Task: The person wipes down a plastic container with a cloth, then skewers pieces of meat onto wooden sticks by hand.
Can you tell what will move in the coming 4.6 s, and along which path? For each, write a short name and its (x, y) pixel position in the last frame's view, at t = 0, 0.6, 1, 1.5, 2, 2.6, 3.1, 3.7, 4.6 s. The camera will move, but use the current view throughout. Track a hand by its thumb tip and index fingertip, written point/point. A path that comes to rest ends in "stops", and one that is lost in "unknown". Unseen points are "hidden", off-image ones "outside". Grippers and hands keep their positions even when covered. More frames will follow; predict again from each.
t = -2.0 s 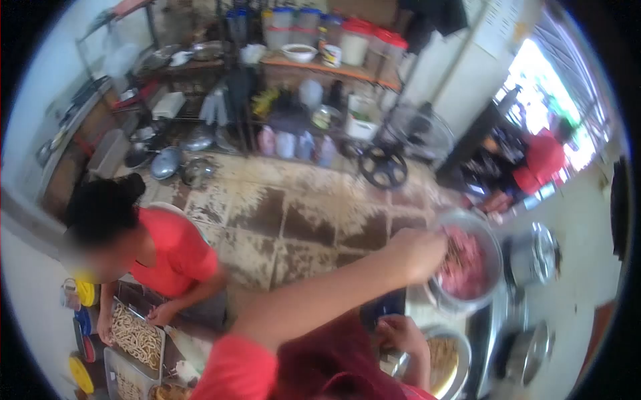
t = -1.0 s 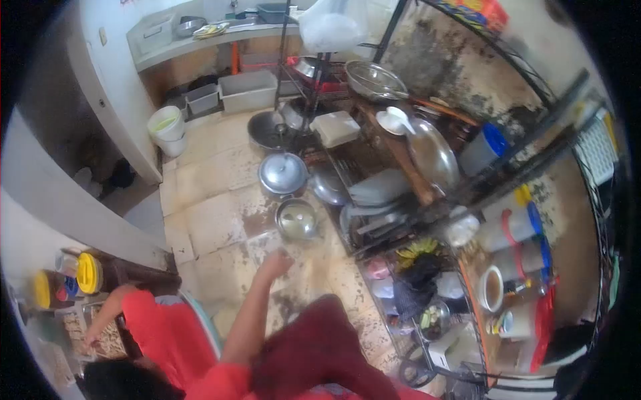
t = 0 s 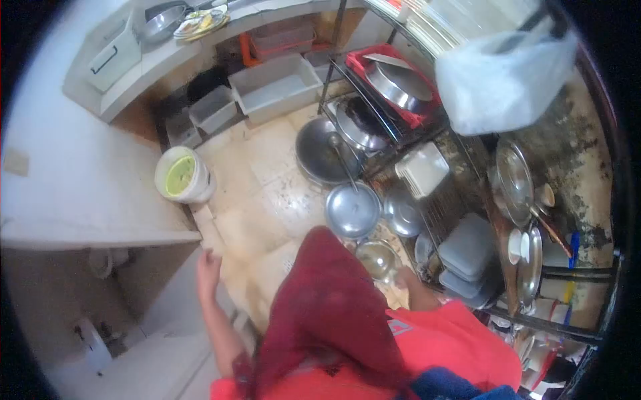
left hand: (217, 257)/(211, 252) (185, 75)/(183, 75) outside outside outside outside outside outside outside
right hand: (395, 281)/(395, 281) (285, 66)/(289, 73) (242, 8)/(243, 10) outside outside outside (335, 46)/(337, 48) (384, 51)/(386, 55) (534, 37)/(528, 35)

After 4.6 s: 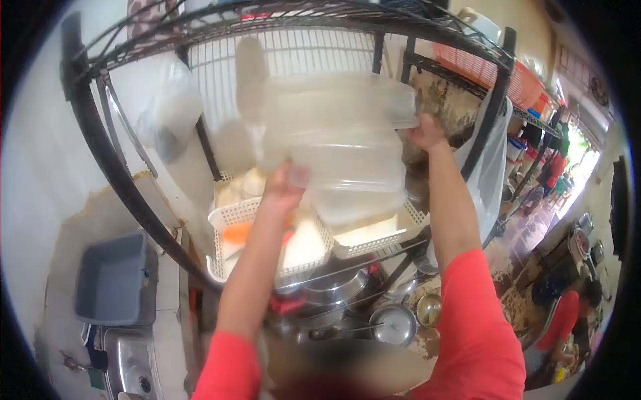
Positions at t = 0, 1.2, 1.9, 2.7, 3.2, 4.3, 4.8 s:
clear plastic container: (346, 162) (340, 181) (357, 192) (371, 198) (416, 341) (442, 286) (419, 317)
translucent white plastic container: (340, 102) (347, 130) (347, 151) (404, 171) (445, 318) (481, 291) (440, 261)
left hand: (290, 159)/(295, 160) (321, 169)/(329, 174) (311, 184)/(320, 184) (329, 226)/(337, 187) (397, 380)/(404, 348) (442, 312)/(442, 311) (408, 328)/(404, 329)
right hand: (420, 106)/(413, 111) (357, 151)/(382, 147) (403, 169)/(389, 174) (446, 234)/(443, 217) (455, 359)/(446, 350) (497, 305)/(490, 310) (452, 253)/(450, 257)

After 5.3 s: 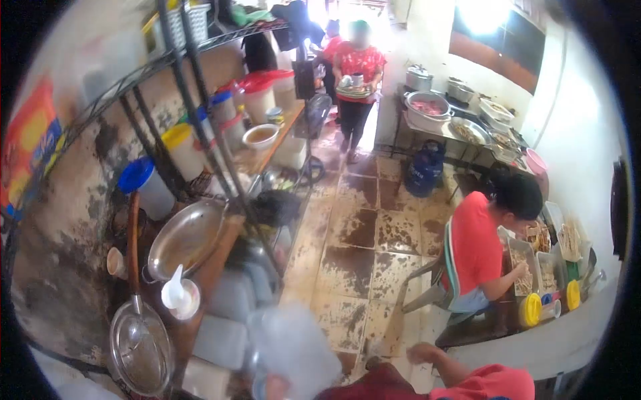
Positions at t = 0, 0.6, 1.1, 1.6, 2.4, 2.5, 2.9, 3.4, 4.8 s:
clear plastic container: (295, 352) (407, 243) (436, 176) (431, 173) (365, 131) (361, 124) (342, 138) (373, 106) (441, 112)
light green cloth: (250, 14) (250, 14) (250, 14) (250, 14) (250, 14) (250, 14) (274, 5) (376, 92) (457, 107)
left hand: (282, 371)/(283, 369) (375, 268)/(377, 267) (403, 213)/(403, 210) (421, 154)/(415, 165) (369, 143)/(368, 146) (363, 138)/(362, 140) (348, 138)/(346, 141) (368, 115)/(365, 112) (421, 112)/(434, 116)
right hand: (406, 360)/(405, 358) (437, 231)/(430, 231) (447, 181)/(458, 177) (439, 183)/(446, 187) (338, 41)/(332, 40) (309, 16)/(304, 13) outside (377, 85)/(375, 86) (459, 107)/(464, 100)

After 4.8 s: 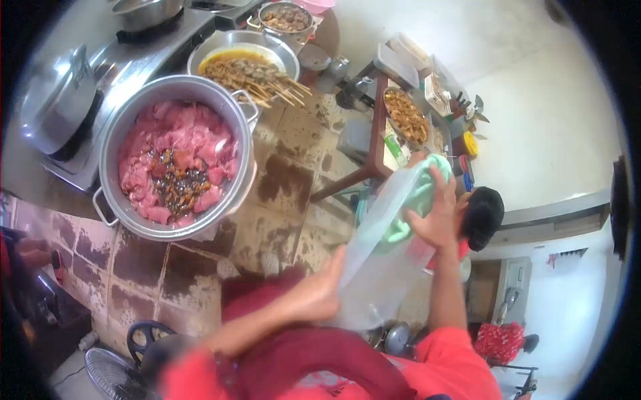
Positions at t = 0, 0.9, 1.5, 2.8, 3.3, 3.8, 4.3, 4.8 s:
clear plastic container: (386, 255) (404, 265) (381, 226) (348, 197) (382, 175) (346, 145) (372, 71) (372, 126)
light green cloth: (416, 200) (451, 214) (397, 293) (308, 224) (354, 127) (383, 171) (390, 120) (366, 90)
left hand: (330, 296)/(336, 249) (396, 245)/(398, 202) (360, 222)/(341, 180) (300, 228)/(282, 194) (371, 176)/(327, 152) (341, 171)/(280, 146) (354, 110)/(320, 89) (350, 177)/(336, 140)
right hand: (423, 201)/(437, 171) (460, 199)/(473, 190) (384, 305)/(387, 293) (322, 235)/(319, 209) (362, 136)/(359, 127) (380, 166)/(374, 163) (387, 134)/(389, 118) (353, 93)/(357, 89)

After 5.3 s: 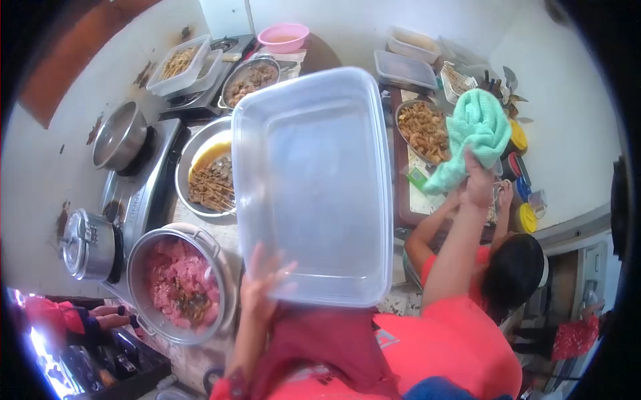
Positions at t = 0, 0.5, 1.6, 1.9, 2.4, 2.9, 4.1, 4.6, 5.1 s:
clear plastic container: (314, 187) (322, 189) (343, 211) (313, 182) (330, 213) (329, 236) hidden (364, 213) (315, 172)
light green cloth: (474, 135) (357, 217) (322, 244) (401, 236) (324, 244) (340, 225) outside hidden hidden
left hand: (273, 278)/(264, 246) (296, 240)/(287, 227) (301, 246)/(293, 242) (274, 225)/(257, 210) (298, 263)/(284, 218) (293, 287)/(284, 241) (388, 296)/(393, 276) (363, 285)/(365, 270) (280, 241)/(262, 217)
right hand: (441, 137)/(430, 126) (381, 188)/(376, 175) (364, 241)/(364, 228) (389, 223)/(382, 216) (298, 252)/(291, 228) (346, 195)/(345, 191) outside unknown

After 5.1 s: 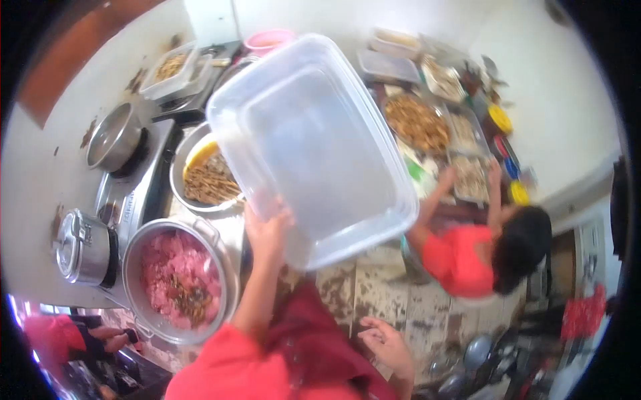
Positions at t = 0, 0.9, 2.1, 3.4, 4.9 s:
clear plastic container: (312, 152) (227, 32) (174, 63) stops
left hand: (283, 214)/(263, 193) (251, 122)/(233, 126) (247, 55)/(240, 58) (247, 86)/(243, 91) (241, 64)/(229, 68)
right hand: (366, 339)/(367, 318) (251, 33)/(249, 37) (249, 50)/(250, 52) (229, 63)/(231, 64) (240, 59)/(235, 60)

